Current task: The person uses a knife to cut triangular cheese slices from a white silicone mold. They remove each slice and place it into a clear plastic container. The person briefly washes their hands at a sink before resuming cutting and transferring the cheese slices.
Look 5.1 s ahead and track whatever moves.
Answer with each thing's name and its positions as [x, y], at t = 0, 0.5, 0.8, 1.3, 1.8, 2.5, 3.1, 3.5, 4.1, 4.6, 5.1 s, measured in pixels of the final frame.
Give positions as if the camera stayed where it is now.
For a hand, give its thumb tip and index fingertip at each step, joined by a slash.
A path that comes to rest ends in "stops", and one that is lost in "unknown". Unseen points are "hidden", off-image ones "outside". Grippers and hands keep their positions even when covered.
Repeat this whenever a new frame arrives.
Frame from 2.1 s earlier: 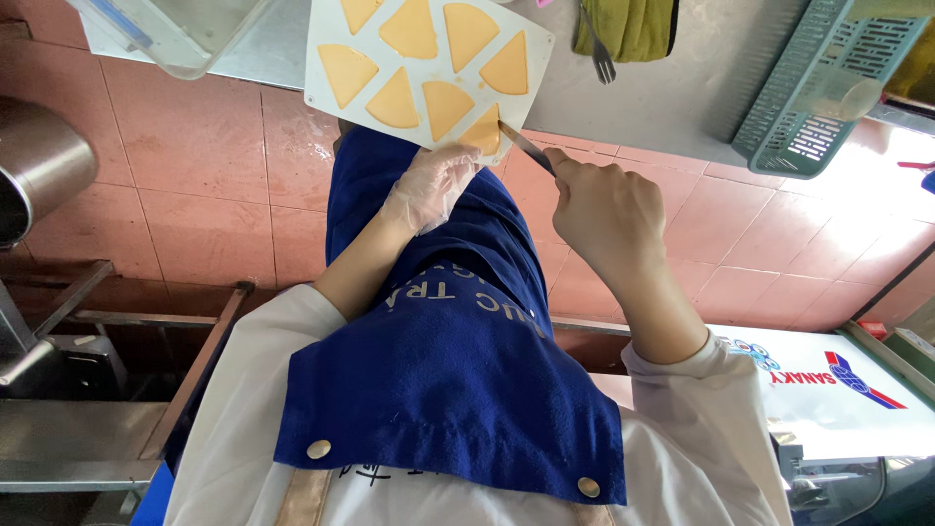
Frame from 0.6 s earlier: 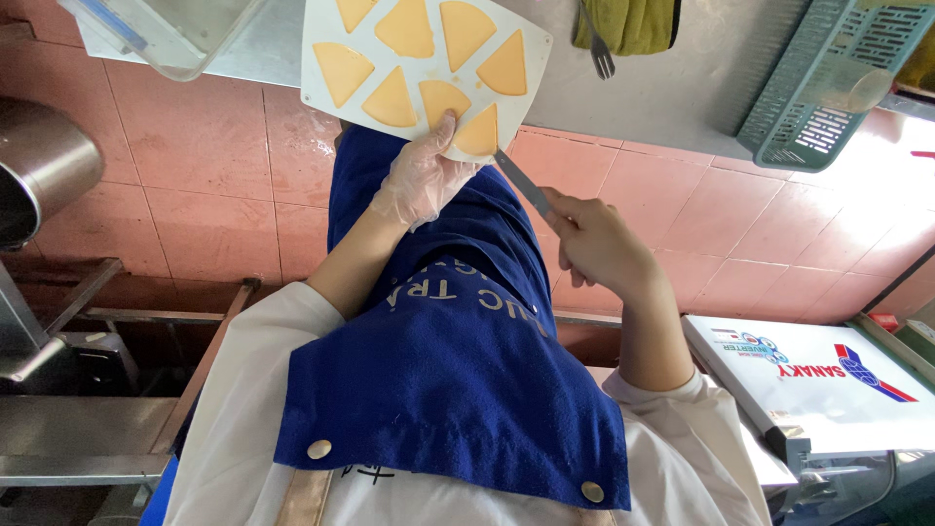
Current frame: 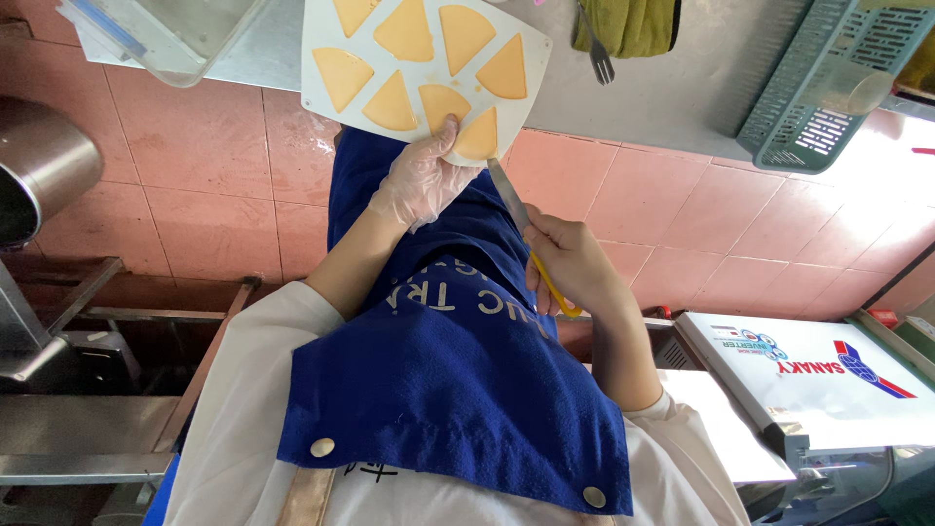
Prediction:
white silicone mold: [424, 70] [429, 69] [429, 67] [435, 65] [442, 62] [446, 73] [433, 71] [433, 67] [432, 60] stops
yellow-handled knife: [527, 237] [522, 237] [512, 235] [501, 235] [498, 229] [523, 251] [569, 119] [550, 110] [512, 104] [519, 95] [540, 80]
triangular cheese slice: [479, 137] [483, 136] [484, 134] [489, 133] [497, 129] [499, 140] [485, 141] [488, 138] [485, 134] stops
triangular cheese slice: [505, 70] [509, 70] [510, 68] [516, 66] [522, 63] [526, 74] [515, 78] [517, 72] [516, 64] stops
left hand: [451, 115]/[479, 101] [456, 113]/[483, 100] [457, 108]/[482, 96] [465, 103]/[493, 96] [472, 102]/[499, 96] [467, 111]/[499, 104] [456, 111]/[474, 100] [457, 109]/[473, 98] stops
right hand: [530, 232]/[515, 209] [527, 223]/[505, 221] [520, 224]/[496, 214] [510, 224]/[483, 207] [510, 214]/[479, 201] [536, 236]/[487, 240] [587, 131]/[549, 115] [564, 120]/[537, 109] [552, 108]/[533, 89] [562, 101]/[550, 80] [584, 94]/[576, 71]

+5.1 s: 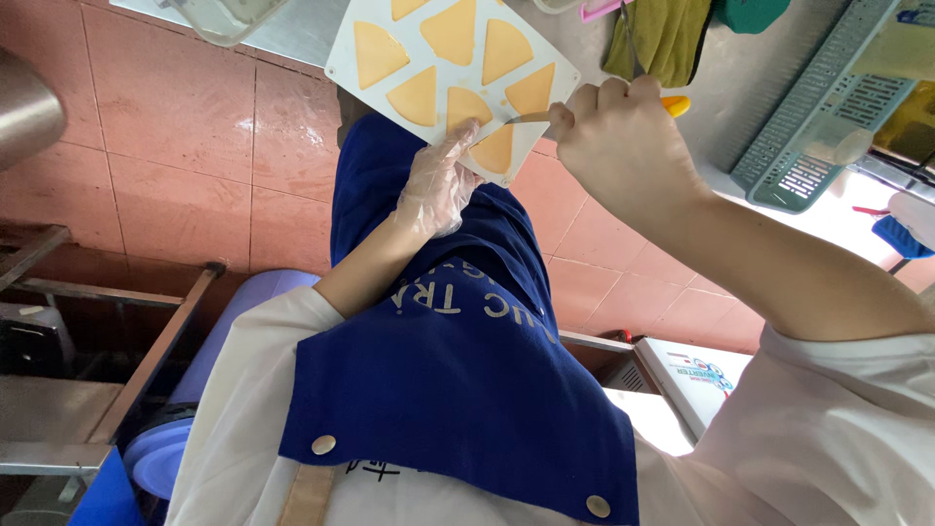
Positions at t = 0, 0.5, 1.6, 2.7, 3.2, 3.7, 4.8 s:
white silicone mold: [451, 76] [458, 69] [450, 56] [464, 50] [462, 47] [469, 31] outside
yellow-handled knife: [552, 115] [645, 172] [827, 62] stops
triangular cheese slice: [494, 150] [499, 145] [489, 134] [506, 131] [508, 129] [517, 110] [515, 24]
triangular cheese slice: [530, 91] [535, 89] [525, 82] [537, 76] [538, 69] [544, 57] [567, 26]
left hand: [471, 123]/[486, 115] [484, 118]/[485, 131] [468, 99]/[483, 98] [478, 83]/[506, 89] [471, 79]/[503, 78] [452, 104]/[455, 100] outside/[521, 10]
right hand: [592, 135]/[588, 114] [687, 225]/[667, 170] [519, 125]/[515, 133] [540, 114]/[519, 107] [535, 109]/[514, 101] [545, 97]/[526, 92] [572, 47]/[536, 27]

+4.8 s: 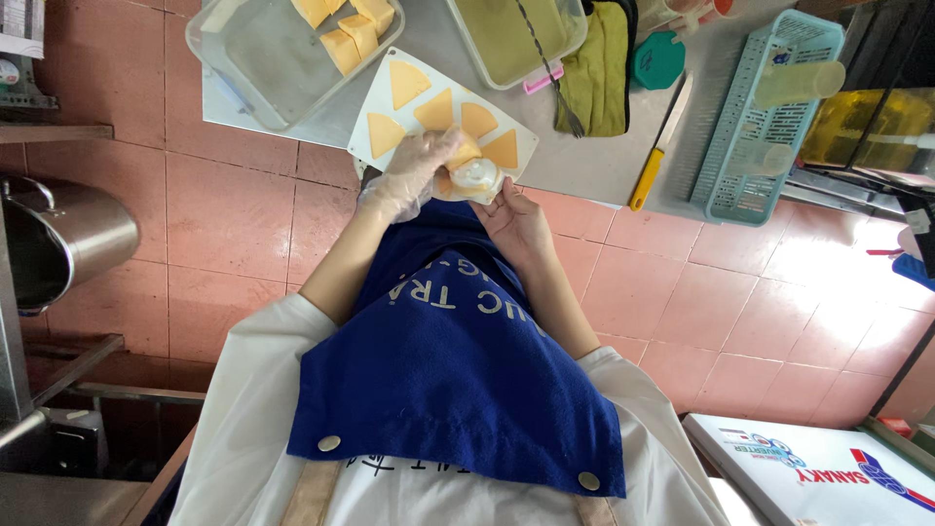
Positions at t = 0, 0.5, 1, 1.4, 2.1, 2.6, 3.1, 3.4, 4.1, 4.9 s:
white silicone mold: [443, 129] [443, 141] [439, 130] [437, 130] [439, 132] [437, 131] [431, 138] [425, 141] [415, 142] [417, 148]
triangular cheese slice: [462, 152] [421, 128] [279, 28] [292, 43] [280, 17] [293, 47] [272, 33] [275, 41] [260, 32] [240, 19]
triangular cheese slice: [501, 149] [503, 153] [501, 144] [500, 144] [501, 145] [498, 143] [492, 150] [487, 153] [478, 156] [479, 162]
left hand: [472, 125]/[468, 142] [421, 116]/[434, 114] [277, 8]/[295, 6] [320, 44]/[312, 65] [294, 11]/outside [303, 13]/[265, 3] [294, 24]/outside [276, 37]/outside [246, 64]/[235, 43] [253, 1]/outside
right hand: [507, 162]/[479, 152] [512, 172]/[488, 162] [509, 163]/[484, 153] [507, 162]/[481, 152] [508, 163]/[481, 154] [507, 162]/[479, 151] [501, 170]/[474, 158] [497, 171]/[469, 162] [489, 175]/[465, 170] [486, 190]/[466, 180]

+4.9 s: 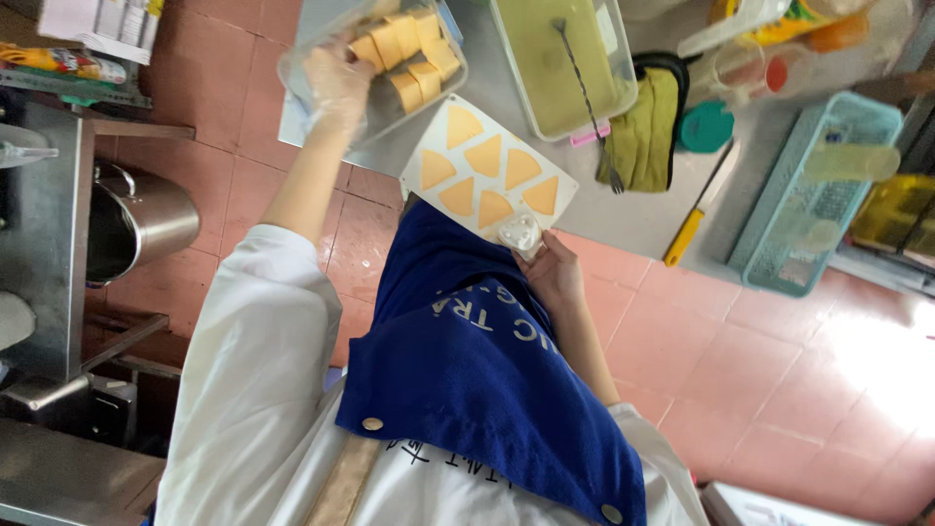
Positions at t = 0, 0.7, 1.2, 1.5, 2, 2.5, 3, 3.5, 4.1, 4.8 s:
white silicone mold: [488, 177] [480, 196] [474, 207] [476, 210] [479, 209] [475, 216] [474, 217] [476, 222] [478, 220] [481, 215]
yellow-handled knife: [698, 206] [687, 231] [627, 283] [571, 261] [573, 260] [564, 266] [553, 311] [538, 305] [530, 307] [537, 301]
triangular cheese slice: [364, 54] [358, 91] hidden hidden hidden hidden hidden hidden hidden hidden
triangular cheese slice: [542, 196] [531, 219] [529, 226] [531, 225] [534, 227] [528, 240] stops
left hand: [381, 42]/outside [521, 284]/[502, 294] [493, 257]/[513, 247] [499, 257]/[510, 256] [505, 256]/[504, 248] [507, 259]/[508, 255] [511, 257]/[511, 252] [509, 258]/[512, 252] [510, 259]/[510, 249] [515, 253]/[514, 246]
right hand: [545, 222]/[527, 211] [672, 231]/[720, 240] [614, 288]/[588, 290] [536, 271]/[543, 283] [523, 269]/[543, 282] [527, 277]/[533, 282] [550, 337]/[560, 326] [546, 356]/[541, 326] [541, 354]/[532, 324] [548, 348]/[543, 316]

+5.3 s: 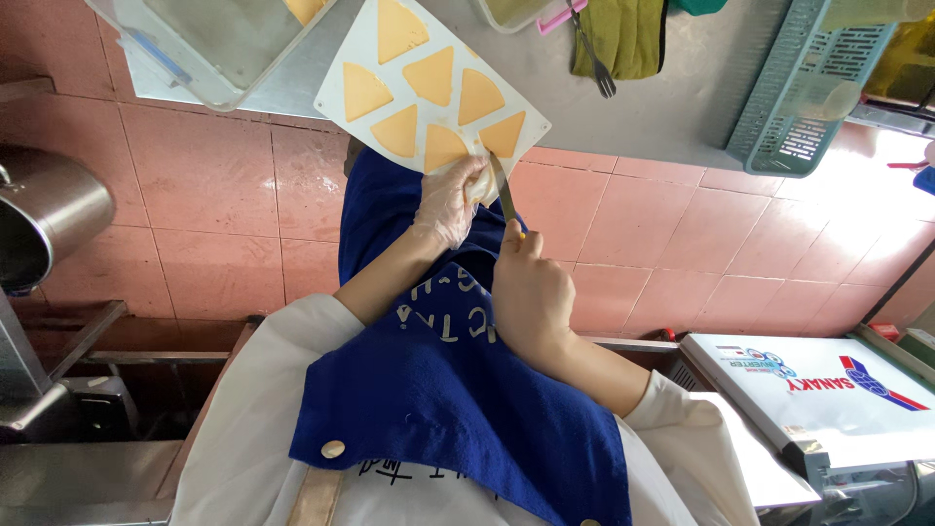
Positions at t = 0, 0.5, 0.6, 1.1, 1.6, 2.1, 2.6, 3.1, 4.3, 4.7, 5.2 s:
white silicone mold: [432, 108] [433, 100] [434, 97] [429, 89] [431, 84] [412, 77] [421, 79] [419, 80] [419, 83] [416, 84] [403, 81]
yellow-handled knife: [513, 218] [590, 220] [584, 189] [578, 112] [577, 119] [524, 156] [534, 137] [526, 132] [529, 126] [649, 146] [656, 97]
triangular cheese slice: [503, 136] [502, 134] [502, 132] [502, 127] [505, 122] [460, 144] [469, 145] [468, 145] [468, 145] [465, 150] [455, 152]
left hand: [483, 152]/[483, 147] [485, 141]/[474, 138] [484, 139]/[470, 138] [484, 135]/[472, 130] [491, 125]/[483, 135] [369, 138]/[417, 111] [429, 148]/[444, 113] [429, 156]/[443, 118] [432, 161]/[443, 115] [440, 162]/[435, 121] [420, 135]/[425, 121]
right hand: [517, 264]/[521, 222] [590, 239]/[599, 230] [568, 204]/[587, 214] [534, 115]/[544, 120] [541, 118]/[552, 143] [525, 175]/[531, 172] [561, 143]/[559, 137] [551, 138]/[560, 140] [576, 145]/[575, 146] [663, 184]/[670, 156] [566, 139]/[573, 119]

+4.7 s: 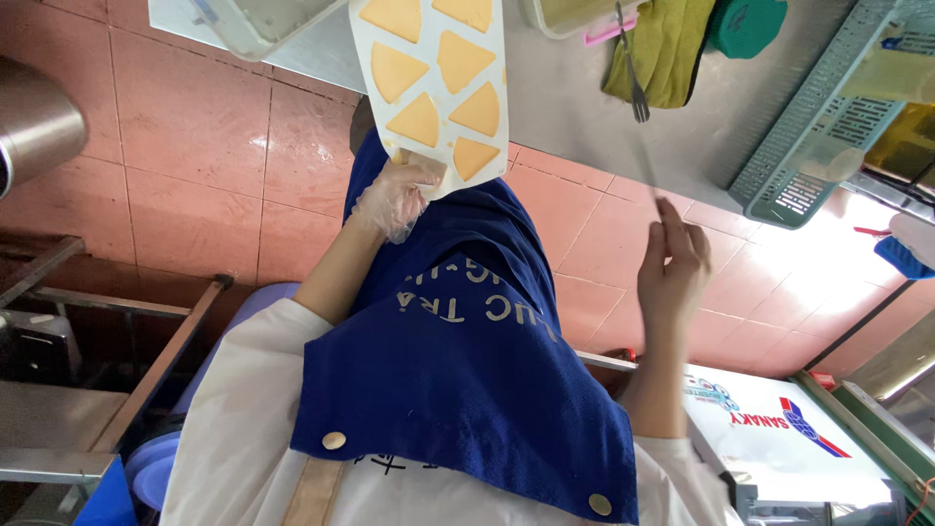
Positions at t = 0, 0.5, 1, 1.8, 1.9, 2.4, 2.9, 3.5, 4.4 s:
white silicone mold: [434, 82] [421, 76] [429, 78] [430, 76] [431, 75] [434, 61] [440, 51] [451, 55] [487, 76]
yellow-handled knife: [654, 190] [668, 143] stops
triangular cheese slice: [472, 156] [461, 157] [471, 159] [470, 153] [466, 152] [456, 138] [429, 94] outside hidden
left hand: [445, 165]/[446, 122] [430, 135]/[437, 120] [434, 126]/[450, 120] [441, 130]/[453, 118] [444, 131]/[456, 120] [424, 125]/[449, 114] [454, 109]/[453, 104] outside [438, 66]/[406, 6]
right hand: [658, 223]/[668, 199] [572, 163]/[582, 144] [513, 150]/[500, 157] [522, 151]/[492, 137] [522, 150]/[492, 137] [518, 147]/[495, 126] [520, 127]/[484, 113] [533, 120]/[501, 101] [595, 94]/[569, 83]

